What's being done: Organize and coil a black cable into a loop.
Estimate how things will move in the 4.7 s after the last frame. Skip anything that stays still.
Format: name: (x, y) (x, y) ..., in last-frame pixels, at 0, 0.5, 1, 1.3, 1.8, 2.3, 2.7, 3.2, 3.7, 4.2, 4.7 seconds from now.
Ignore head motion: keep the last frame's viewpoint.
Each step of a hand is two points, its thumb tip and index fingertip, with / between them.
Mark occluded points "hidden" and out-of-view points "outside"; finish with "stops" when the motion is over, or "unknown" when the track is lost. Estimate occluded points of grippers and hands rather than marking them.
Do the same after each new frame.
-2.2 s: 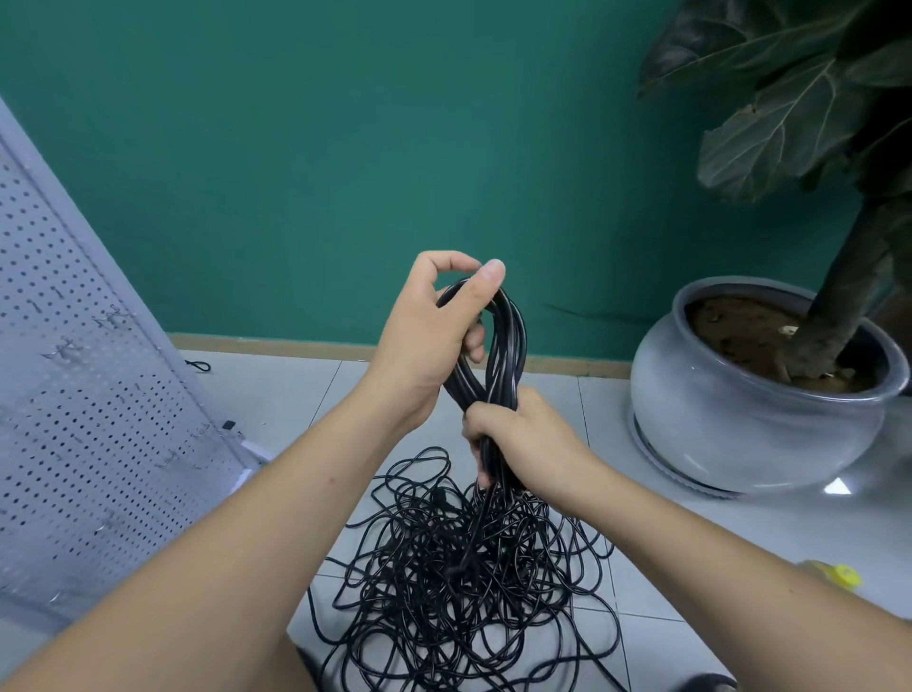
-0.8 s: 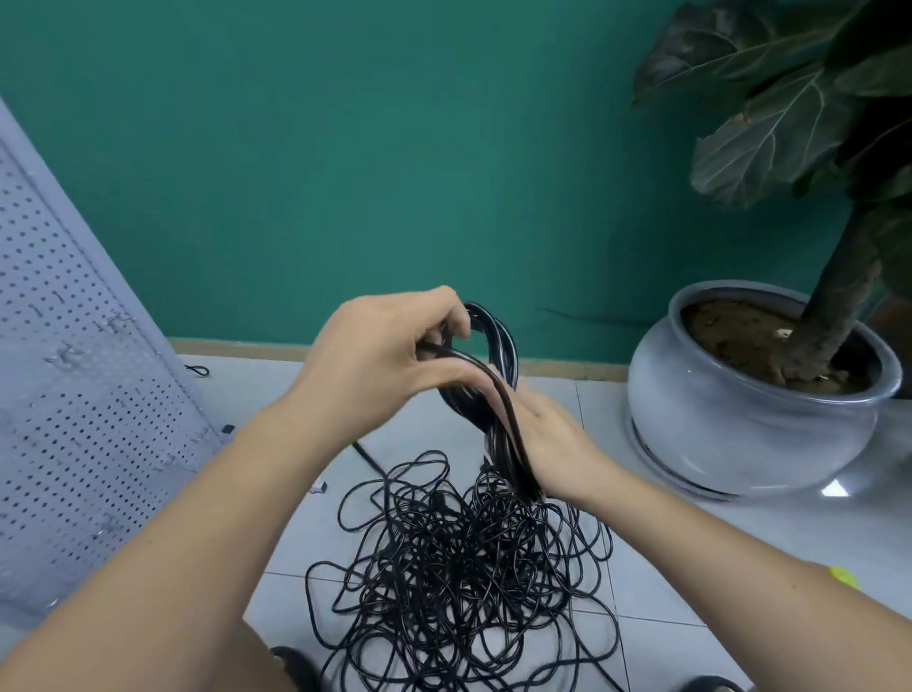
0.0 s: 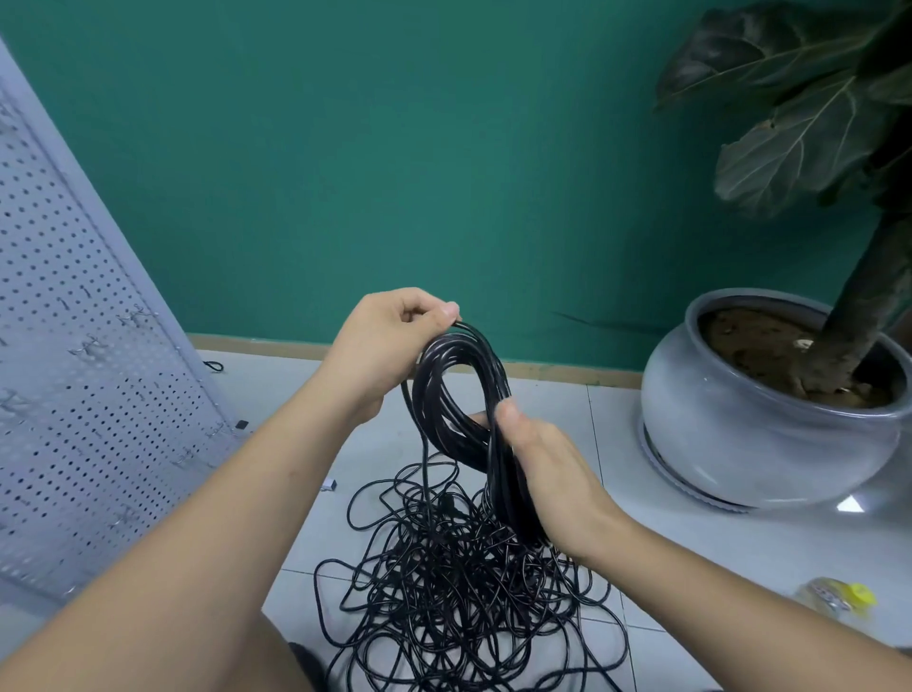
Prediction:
black power cable: (494, 428) (508, 410) (511, 411) (519, 407) (508, 414) (586, 326) (613, 316) (533, 398) (490, 436) (491, 437) (533, 392)
left hand: (455, 308)/(453, 328) (486, 360)/(484, 306) (516, 327)/(522, 304) (510, 311)/(504, 324) (529, 303)/(496, 336) (560, 454)/(580, 465) (572, 479)/(558, 506) (505, 387)/(483, 377) (470, 305)/(448, 333) (488, 312)/(472, 342) (471, 316)/(494, 351)
right hand: (498, 397)/(468, 451) (476, 402)/(499, 440) (453, 466)/(449, 439) (475, 459)/(480, 459) (483, 456)/(509, 458) (548, 361)/(557, 377) (580, 344)/(608, 352) (490, 402)/(497, 409) (508, 382)/(451, 419) (461, 485)/(494, 480) (482, 411)/(519, 431)

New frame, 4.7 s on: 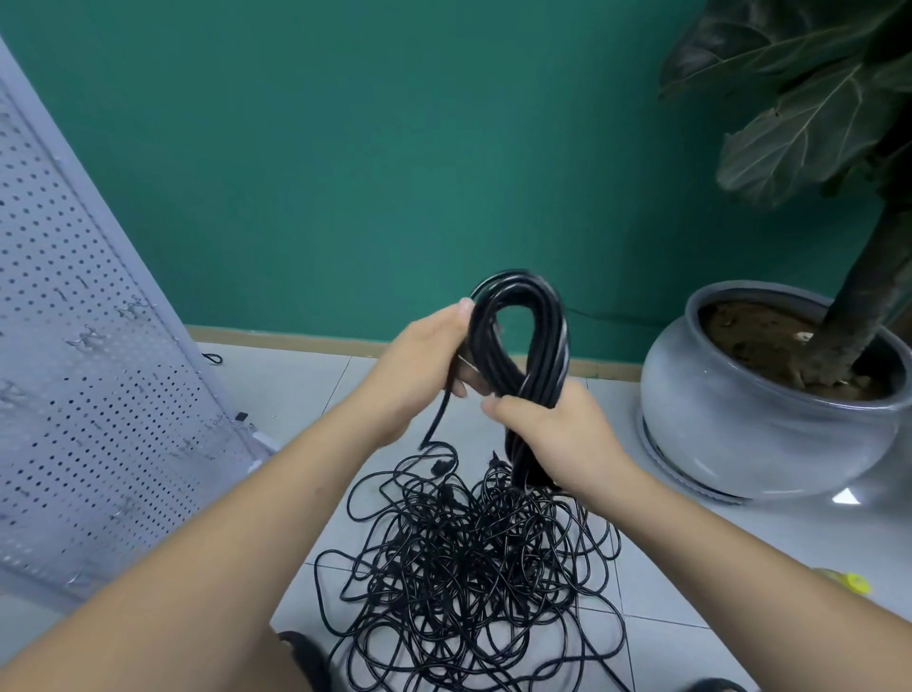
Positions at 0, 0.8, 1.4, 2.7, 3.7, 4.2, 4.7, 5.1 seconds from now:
black power cable: (533, 382) (566, 365) (497, 462) (585, 360) (543, 359) (550, 362) (536, 370) (517, 384)
left hand: (471, 306)/(494, 342) (529, 432)/(501, 446) (527, 434)/(517, 424) (543, 392)/(557, 411) (513, 384)/(540, 369) (529, 353)/(515, 394) (516, 344)/(474, 391) (503, 359)/(495, 342)
right hand: (482, 402)/(519, 421) (539, 413)/(541, 402) (520, 500)/(524, 485) (565, 401)/(581, 400) (517, 390)/(536, 374) (532, 393)/(533, 365) (528, 407)/(532, 375) (501, 422)/(501, 379)

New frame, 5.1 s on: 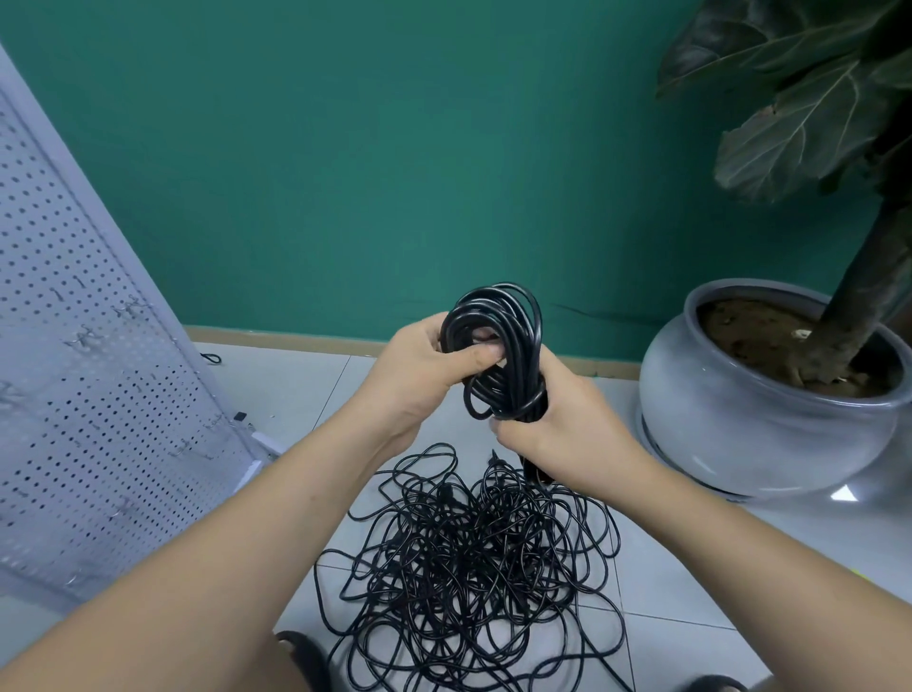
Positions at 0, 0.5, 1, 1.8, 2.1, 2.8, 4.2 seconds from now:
black power cable: (516, 382) (504, 407) (505, 422) (518, 403) (514, 382) (418, 370) (278, 497)
left hand: (502, 357)/(493, 340) (506, 361)/(473, 359) (511, 377)/(479, 368) (518, 364)/(488, 360) (512, 328)/(477, 335) (419, 303)/(382, 301) (263, 480)/(244, 494)
right hand: (500, 420)/(500, 377) (523, 349)/(478, 374) (505, 375)/(478, 369) (552, 340)/(543, 370) (560, 332)/(554, 353) (426, 404)/(455, 360) (299, 467)/(292, 468)

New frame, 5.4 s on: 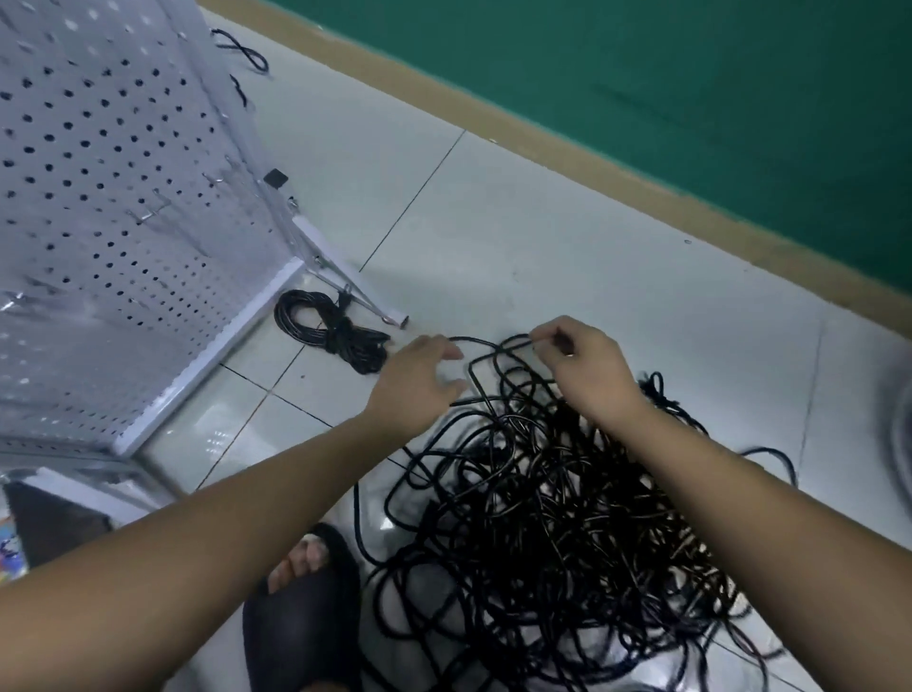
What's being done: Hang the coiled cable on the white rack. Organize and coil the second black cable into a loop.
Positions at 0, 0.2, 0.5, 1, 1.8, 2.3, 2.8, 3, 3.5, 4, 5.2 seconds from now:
black power cable: hidden hidden hidden (586, 427) (826, 347) hidden hidden hidden hidden hidden hidden
left hand: (462, 380)/(459, 356) (524, 410)/(524, 388) (607, 438)/(603, 404) (558, 432)/(564, 398) (773, 342)/(767, 341) unknown
right hand: (545, 345)/(532, 341) (625, 376)/(608, 371) (697, 424)/(690, 419) (581, 450)/(604, 444) (880, 370)/(880, 358) unknown

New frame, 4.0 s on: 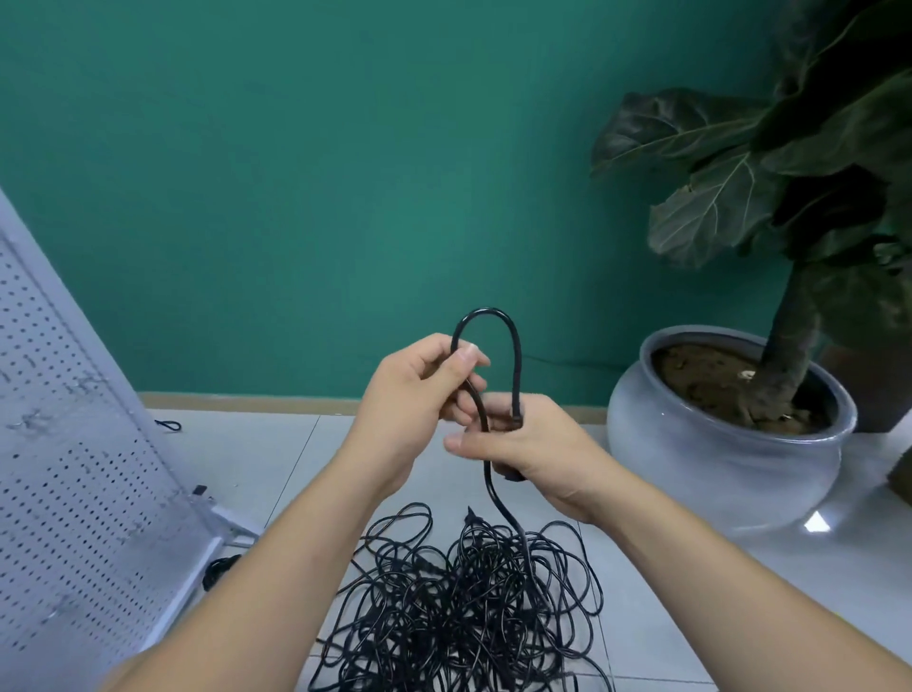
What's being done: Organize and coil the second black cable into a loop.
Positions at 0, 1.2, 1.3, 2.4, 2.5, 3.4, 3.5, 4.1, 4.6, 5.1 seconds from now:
black power cable: (482, 407) (608, 362) (610, 359) (499, 418) (496, 426) (475, 456) (479, 459) (481, 450) (477, 453) (486, 447)
left hand: (465, 353)/(480, 367) (579, 533)/(555, 566) (572, 537)/(542, 551) (479, 387)/(448, 387) (479, 384)/(443, 381) (472, 327)/(475, 370) (491, 339)/(483, 379) (486, 374)/(475, 345) (461, 369)/(446, 337) (492, 370)/(489, 363)
right hand: (447, 439)/(469, 438) (593, 336)/(591, 383) (593, 334)/(604, 380) (470, 423)/(485, 478) (467, 449)/(483, 485) (437, 469)/(421, 507) (432, 486)/(436, 509) (444, 466)/(459, 500) (442, 488)/(449, 515) (438, 456)/(445, 485)

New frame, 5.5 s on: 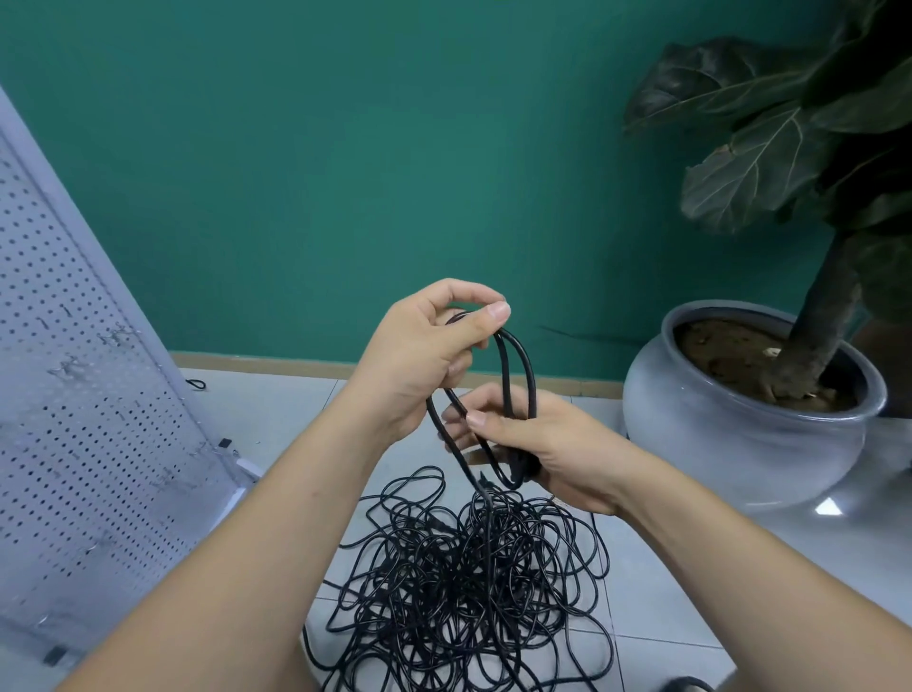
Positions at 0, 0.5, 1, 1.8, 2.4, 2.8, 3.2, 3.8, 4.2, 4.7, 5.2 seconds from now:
black power cable: (504, 407) (489, 390) (481, 391) (551, 366) (562, 363) (583, 356) (513, 383) (504, 386) (507, 398) (478, 412) (491, 401)
left hand: (499, 313)/(496, 309) (495, 383)/(501, 333) (485, 365)/(492, 388) (510, 366)/(530, 397) (551, 494)/(538, 490) (559, 457)/(538, 460) (506, 384)/(494, 384) (473, 331)/(483, 304) (493, 330)/(489, 304) (505, 293)/(488, 292) (509, 307)/(495, 280)
right hand: (469, 421)/(454, 428) (522, 355)/(566, 397) (548, 334)/(559, 361) (529, 339)/(538, 388) (541, 323)/(554, 365) (565, 301)/(569, 355) (508, 336)/(497, 402) (457, 404)/(499, 421) (458, 430)/(457, 412) (438, 429)/(469, 476) (447, 410)/(488, 448)

